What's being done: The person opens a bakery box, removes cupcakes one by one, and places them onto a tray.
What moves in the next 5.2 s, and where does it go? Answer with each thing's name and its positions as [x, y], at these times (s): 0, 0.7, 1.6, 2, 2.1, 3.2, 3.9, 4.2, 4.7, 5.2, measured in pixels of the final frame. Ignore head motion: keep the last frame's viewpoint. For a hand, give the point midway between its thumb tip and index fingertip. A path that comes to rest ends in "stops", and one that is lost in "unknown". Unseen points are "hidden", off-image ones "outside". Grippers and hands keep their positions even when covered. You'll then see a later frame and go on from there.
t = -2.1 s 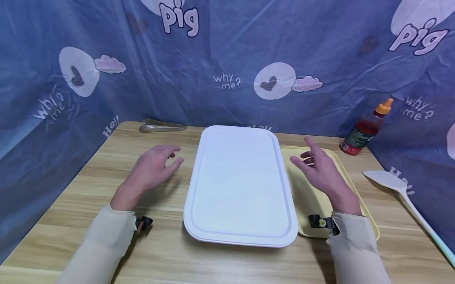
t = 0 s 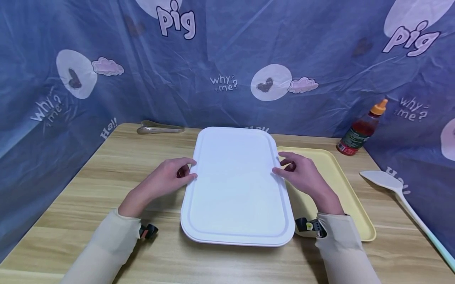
white box lid: [237, 182] [236, 182] [232, 181] [228, 181] [225, 182] [173, 190] [140, 194] [132, 194] [123, 197] [118, 201]
left hand: [199, 172] [199, 172] [193, 170] [187, 167] [184, 167] [131, 179] [100, 186] [91, 187] [83, 192] [76, 196]
right hand: [282, 163] [281, 163] [275, 161] [276, 163] [276, 164] [225, 176] [192, 182] [179, 184] [163, 187] [153, 195]

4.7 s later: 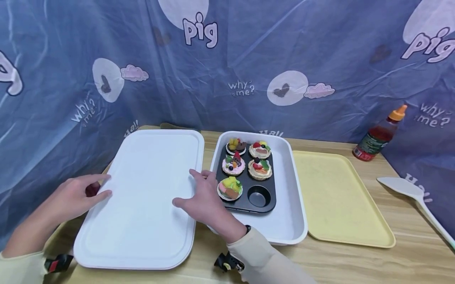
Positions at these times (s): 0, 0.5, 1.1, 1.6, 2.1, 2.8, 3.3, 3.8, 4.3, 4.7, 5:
white box lid: [148, 193] [143, 197] [145, 205] [147, 206] [150, 202] [155, 201] [158, 199] stops
left hand: [112, 188] [105, 192] [109, 200] [114, 202] [120, 197] [127, 194] [129, 190] [148, 177] [202, 169] [215, 166] [214, 170]
right hand: [185, 185] [176, 192] [174, 202] [175, 201] [176, 198] [177, 197] [166, 199] [191, 160] [219, 133] [227, 128] [232, 125]

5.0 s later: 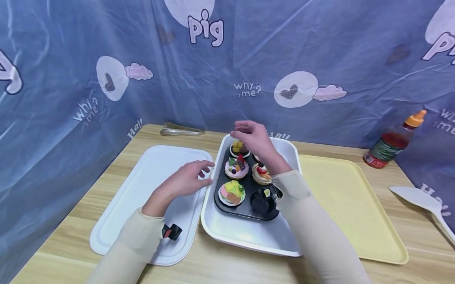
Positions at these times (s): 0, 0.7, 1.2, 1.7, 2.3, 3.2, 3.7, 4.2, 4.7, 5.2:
right hand: [236, 128] [241, 134] [242, 139] [243, 144] stops

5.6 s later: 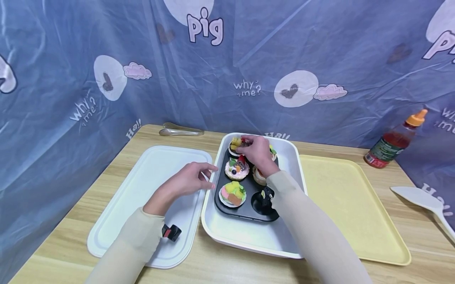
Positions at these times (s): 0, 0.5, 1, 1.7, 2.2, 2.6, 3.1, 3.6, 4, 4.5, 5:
chocolate cupcake with yellow fruit: [239, 146] [245, 142] [249, 143] [255, 145] [258, 144] [262, 144] [263, 145] [268, 145] [289, 141] [313, 141] [316, 146]
right hand: [242, 143] [250, 138] [255, 138] [262, 141] [266, 140] [270, 140] [271, 143] [278, 140] [300, 135] [326, 135] [329, 140]

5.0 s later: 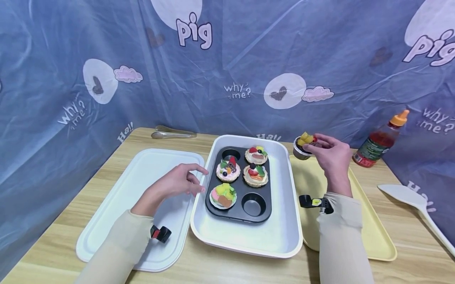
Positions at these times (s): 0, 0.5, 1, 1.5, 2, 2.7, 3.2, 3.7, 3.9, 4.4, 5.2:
chocolate cupcake with yellow fruit: [304, 146] [303, 152] [300, 158] [300, 160] stops
right hand: [317, 140] [314, 147] [309, 154] [308, 156] [309, 157] [309, 158] [314, 153] [326, 139] [329, 134] [309, 129] [272, 139]

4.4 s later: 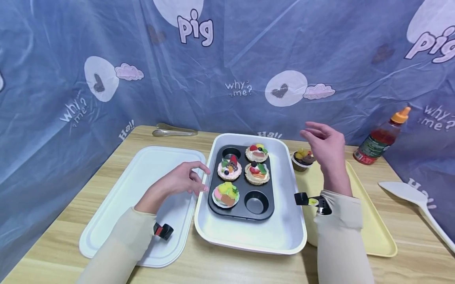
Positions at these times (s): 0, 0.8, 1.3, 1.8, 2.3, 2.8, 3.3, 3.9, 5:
right hand: [310, 127] [273, 136] [265, 140] [263, 145] stops

